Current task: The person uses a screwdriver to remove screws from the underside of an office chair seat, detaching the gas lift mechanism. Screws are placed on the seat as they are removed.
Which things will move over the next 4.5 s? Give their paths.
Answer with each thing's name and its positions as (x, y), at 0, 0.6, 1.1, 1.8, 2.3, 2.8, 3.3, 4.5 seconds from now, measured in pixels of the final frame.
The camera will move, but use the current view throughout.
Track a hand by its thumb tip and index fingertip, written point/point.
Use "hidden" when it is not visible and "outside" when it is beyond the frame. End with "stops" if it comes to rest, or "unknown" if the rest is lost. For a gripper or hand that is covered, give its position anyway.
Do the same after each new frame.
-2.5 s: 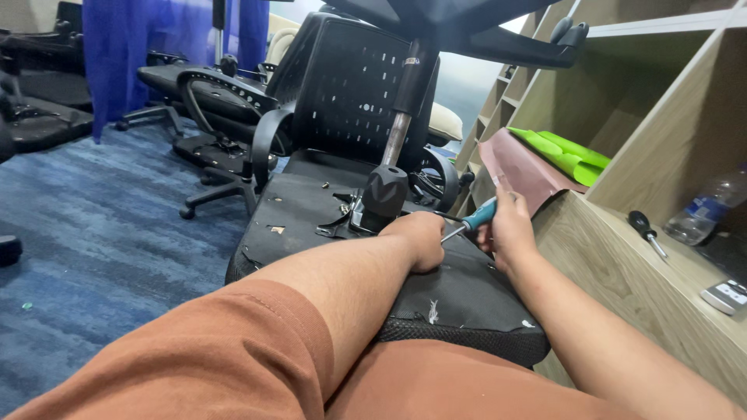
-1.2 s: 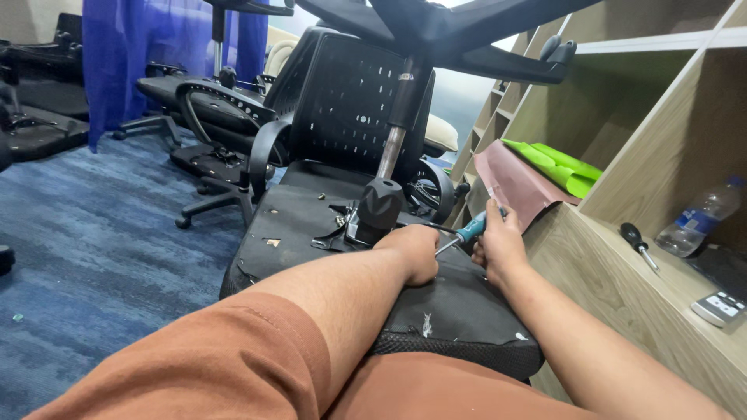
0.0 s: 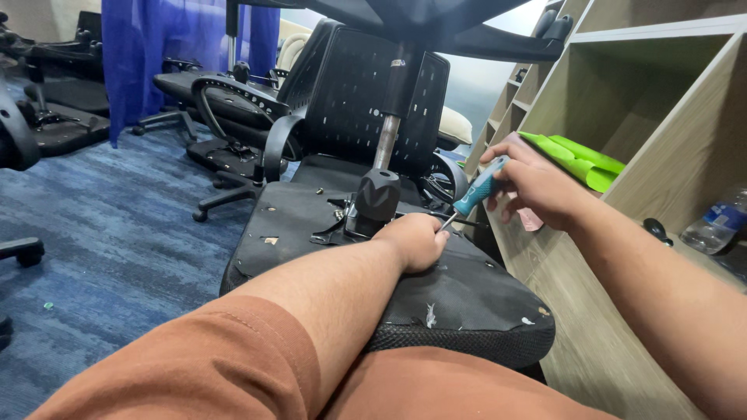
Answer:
right hand: (502, 172)/(488, 165) (484, 165)/(476, 163) (498, 167)/(476, 153) (490, 169)/(477, 154) (493, 164)/(481, 162) (484, 168)/(468, 160) (495, 167)/(482, 149) (486, 169)/(481, 173)

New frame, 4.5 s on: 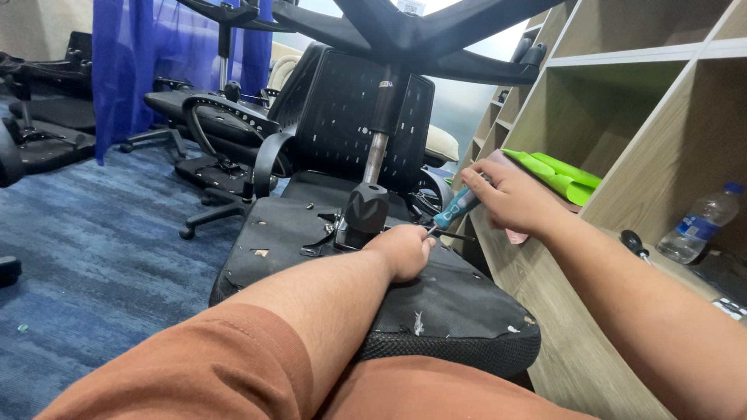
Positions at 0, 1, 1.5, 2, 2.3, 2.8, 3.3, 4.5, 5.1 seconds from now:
right hand: (470, 183)/(467, 187) (473, 186)/(463, 173) (463, 190)/(465, 187) (479, 188)/(462, 174) (472, 192)/(459, 172) (473, 180)/(463, 180) (467, 183)/(461, 185) (470, 193)/(462, 174) (467, 183)/(461, 186)

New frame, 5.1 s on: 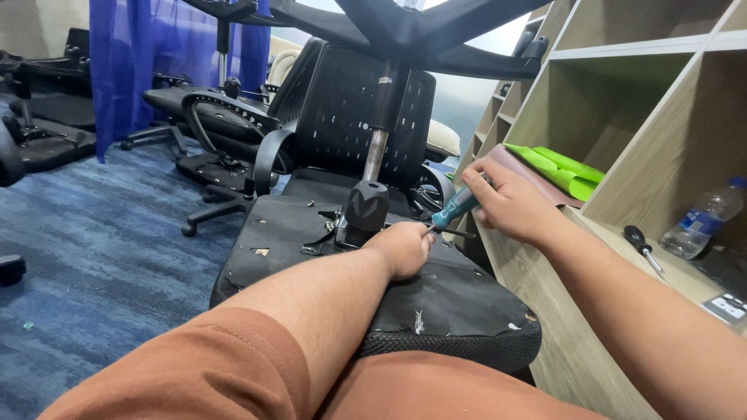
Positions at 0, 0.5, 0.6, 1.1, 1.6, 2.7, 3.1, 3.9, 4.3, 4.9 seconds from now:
right hand: (467, 181)/(461, 183) (467, 185)/(455, 182) (485, 191)/(471, 171) (467, 182)/(463, 183) (467, 185)/(461, 183) (468, 188)/(466, 180) (469, 202)/(462, 177) (474, 194)/(466, 180) (470, 185)/(463, 183) (468, 195)/(463, 158)

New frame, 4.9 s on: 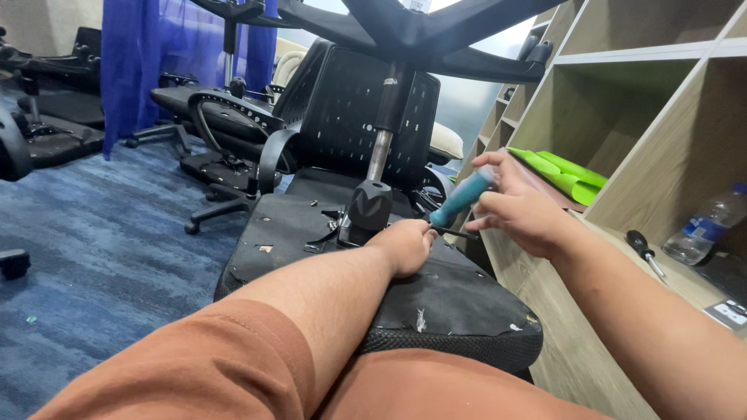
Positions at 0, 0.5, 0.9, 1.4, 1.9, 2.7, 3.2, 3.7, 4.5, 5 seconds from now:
teal-handled screwdriver: (444, 215) (445, 218) (444, 219) (445, 221) (447, 220) (447, 220) (446, 218) (446, 218) (445, 211) (436, 174)
left hand: (436, 235)/(435, 238) (437, 236)/(431, 245) (436, 237)/(431, 246) (438, 237)/(433, 246) (438, 237)/(432, 247) (441, 234)/(436, 242) (441, 232)/(437, 239) (438, 234)/(434, 241) (448, 238)/(437, 209) (441, 191)/(424, 170)
right hand: (472, 196)/(468, 159) (486, 196)/(468, 173) (482, 198)/(467, 179) (472, 191)/(465, 184) (470, 185)/(465, 189) (476, 194)/(466, 188) (480, 199)/(474, 182) (468, 189)/(466, 183) (462, 187)/(472, 163) (482, 178)/(455, 187)

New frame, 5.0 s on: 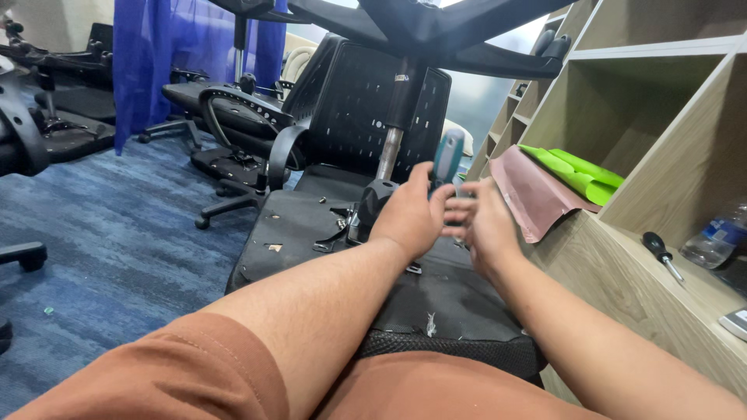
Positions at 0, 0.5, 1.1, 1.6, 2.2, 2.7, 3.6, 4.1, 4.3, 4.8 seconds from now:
teal-handled screwdriver: (442, 173) (358, 126) (309, 148) (315, 156) (287, 178) (295, 171) (294, 179) (307, 177) (305, 176) (290, 181)
left hand: (447, 190)/(430, 169) (366, 124)/(348, 122) (321, 147)/(294, 135) (322, 160)/(292, 109) (273, 142)/(257, 141) (281, 132)/(275, 130) (285, 140)/(268, 147) (305, 146)/(274, 147) (298, 137)/(276, 137) (267, 139)/(253, 136)
right hand: (489, 177)/(461, 187) (398, 262)/(387, 243) (398, 262)/(387, 243) (398, 263)/(387, 244) (392, 265)/(393, 237) (376, 238)/(396, 172) (372, 219)/(383, 190) (389, 216)/(393, 190) (385, 215)/(392, 188) (379, 214)/(391, 189)

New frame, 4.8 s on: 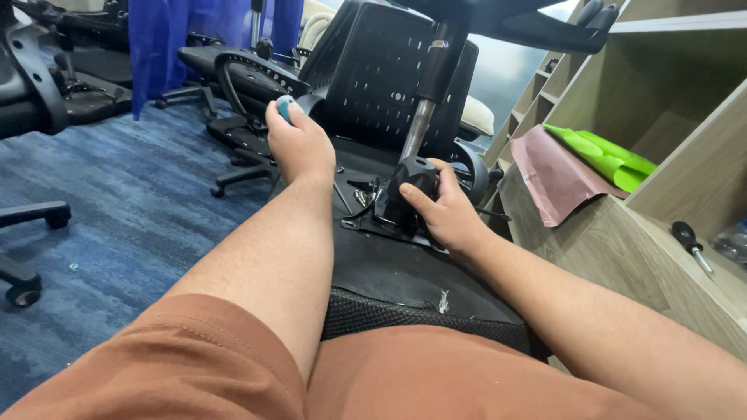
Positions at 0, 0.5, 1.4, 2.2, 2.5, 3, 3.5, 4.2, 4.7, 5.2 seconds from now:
teal-handled screwdriver: (313, 152) (309, 156) (319, 152) (326, 149) (332, 149) (419, 138) (492, 159) (489, 169) (490, 169) (496, 166)
left hand: (290, 106)/(275, 102) (282, 108)/(269, 105) (314, 106)/(286, 96) (311, 106)/(300, 99) (332, 100)/(288, 84) (462, 154)/(497, 119) (392, 151)/(384, 115) (357, 200)/(361, 166) (357, 204)/(354, 199) (366, 197)/(354, 196)
right hand: (405, 189)/(418, 164) (423, 188)/(421, 164) (416, 185)/(414, 162) (416, 184)/(413, 161) (418, 186)/(416, 161) (425, 184)/(455, 136) (517, 145)/(489, 161) (508, 152)/(487, 177) (511, 150)/(489, 178) (520, 152)/(497, 171)

